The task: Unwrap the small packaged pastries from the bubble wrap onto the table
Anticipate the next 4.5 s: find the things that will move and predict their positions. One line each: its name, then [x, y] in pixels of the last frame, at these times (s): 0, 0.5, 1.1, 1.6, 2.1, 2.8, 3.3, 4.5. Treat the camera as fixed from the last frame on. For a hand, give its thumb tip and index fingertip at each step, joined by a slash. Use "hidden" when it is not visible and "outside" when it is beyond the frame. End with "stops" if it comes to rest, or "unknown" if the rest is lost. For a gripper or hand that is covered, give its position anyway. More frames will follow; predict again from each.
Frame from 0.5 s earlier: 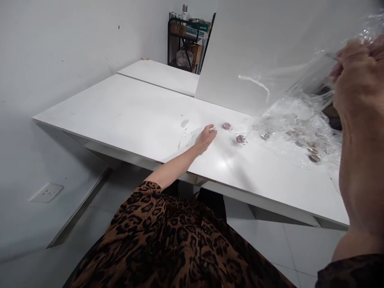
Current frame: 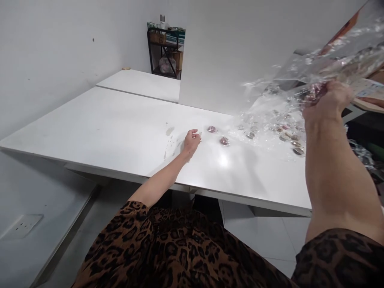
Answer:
clear plastic wrap: [309, 114] [330, 137] [322, 138] [322, 138] [322, 138] [322, 138] [322, 138] hidden
small round purple pastry: [211, 129] [211, 129] [235, 129] hidden hidden hidden [274, 142] hidden
small round purple pastry: [224, 141] [224, 141] hidden hidden hidden hidden [283, 143] hidden
clear plastic wrap: hidden hidden hidden hidden hidden hidden [185, 64] [174, 105]
left hand: [200, 135]/[198, 131] [202, 134]/[200, 131] [201, 135]/[199, 131] [201, 135]/[199, 132] [199, 136]/[198, 131] [205, 136]/[203, 132] [208, 135]/[205, 131] [180, 123]/[181, 118]

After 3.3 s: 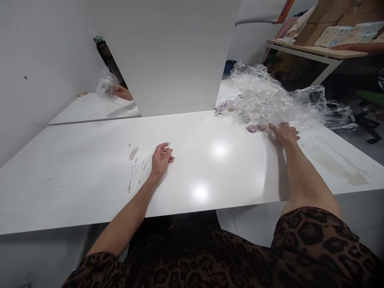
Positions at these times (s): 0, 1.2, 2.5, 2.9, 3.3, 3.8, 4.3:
clear plastic wrap: [107, 84] [125, 127] [143, 171] [147, 181] [157, 173] [151, 183] [141, 182]
left hand: [171, 150]/[168, 145] [145, 141]/[146, 134] [139, 152]/[143, 153] [143, 144]/[158, 152] [154, 158]/[152, 149] [160, 167]/[154, 151] [133, 158]/[129, 167]
right hand: [268, 124]/[283, 124] [199, 136]/[200, 132] [181, 158]/[190, 156] [163, 165]/[172, 162] [211, 136]/[212, 141] [170, 173]/[179, 169] [205, 175]/[215, 166]

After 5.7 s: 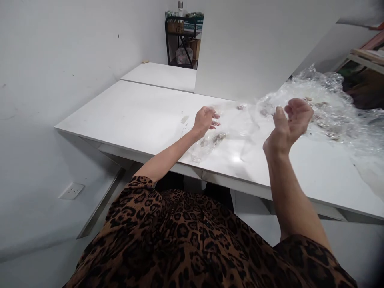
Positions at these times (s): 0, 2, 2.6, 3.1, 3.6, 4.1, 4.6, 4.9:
clear plastic wrap: [237, 128] [225, 135] [280, 121] [299, 146] stops
clear plastic wrap: hidden hidden [189, 77] [189, 77] [184, 86] [192, 108] [190, 133] [192, 133]
left hand: [217, 106]/[215, 113] [199, 134]/[196, 129] [190, 133]/[189, 129] [190, 125]/[190, 122] [193, 100]/[190, 95] [203, 139]/[200, 125] [183, 142]/[172, 129] [189, 127]/[189, 124]

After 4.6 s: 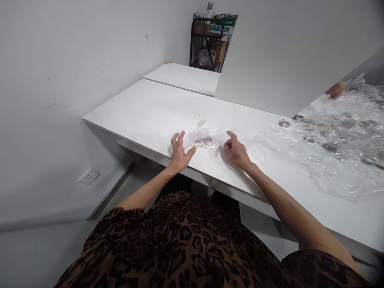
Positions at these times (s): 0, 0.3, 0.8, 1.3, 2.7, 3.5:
clear plastic wrap: [207, 139] [210, 140] [208, 139] [222, 140] [218, 150] [252, 103]
small reddish packaged pastry: [205, 141] [208, 140] [206, 142] [221, 140] [236, 161] [236, 161]
left hand: [198, 147]/[189, 132] [206, 131]/[206, 129] [199, 124]/[193, 130] [214, 123]/[209, 129] [227, 110]/[224, 118] [259, 3]/[282, 9]
right hand: [226, 147]/[225, 132] [227, 148]/[226, 137] [211, 146]/[215, 131] [228, 140]/[229, 132] [241, 134]/[242, 128] [250, 134]/[253, 129]

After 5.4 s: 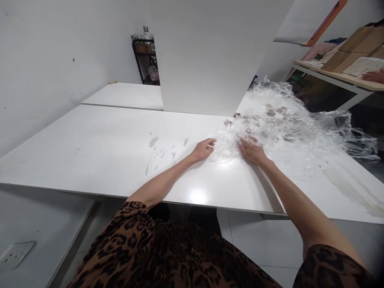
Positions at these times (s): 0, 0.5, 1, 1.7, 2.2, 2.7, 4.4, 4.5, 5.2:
clear plastic wrap: [231, 144] [237, 132] [242, 123] hidden hidden hidden hidden hidden hidden
clear plastic wrap: hidden [151, 114] [147, 117] [160, 134] [183, 146] hidden hidden [205, 94] [111, 130]
small dark packaged pastry: hidden hidden hidden hidden [181, 147] hidden [175, 149] [175, 149] [167, 143]
left hand: [215, 148]/[218, 142] [212, 147]/[217, 145] [148, 120]/[144, 113] [157, 101]/[158, 111] [166, 137]/[174, 145] unknown

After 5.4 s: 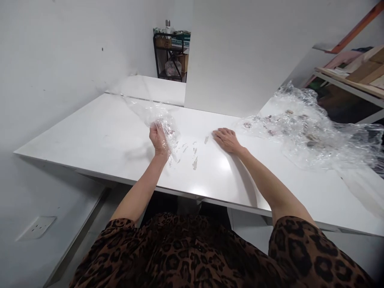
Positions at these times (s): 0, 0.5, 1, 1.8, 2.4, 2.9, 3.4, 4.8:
clear plastic wrap: [169, 126] [212, 138] [246, 163] [257, 157] [271, 159] [298, 143] [317, 132] [309, 143]
small dark packaged pastry: [216, 134] [281, 142] stops
right hand: [215, 137]/[212, 133] [248, 133]/[246, 131] [259, 154]/[260, 154] [290, 145]/[284, 149] [324, 126]/[308, 133] unknown

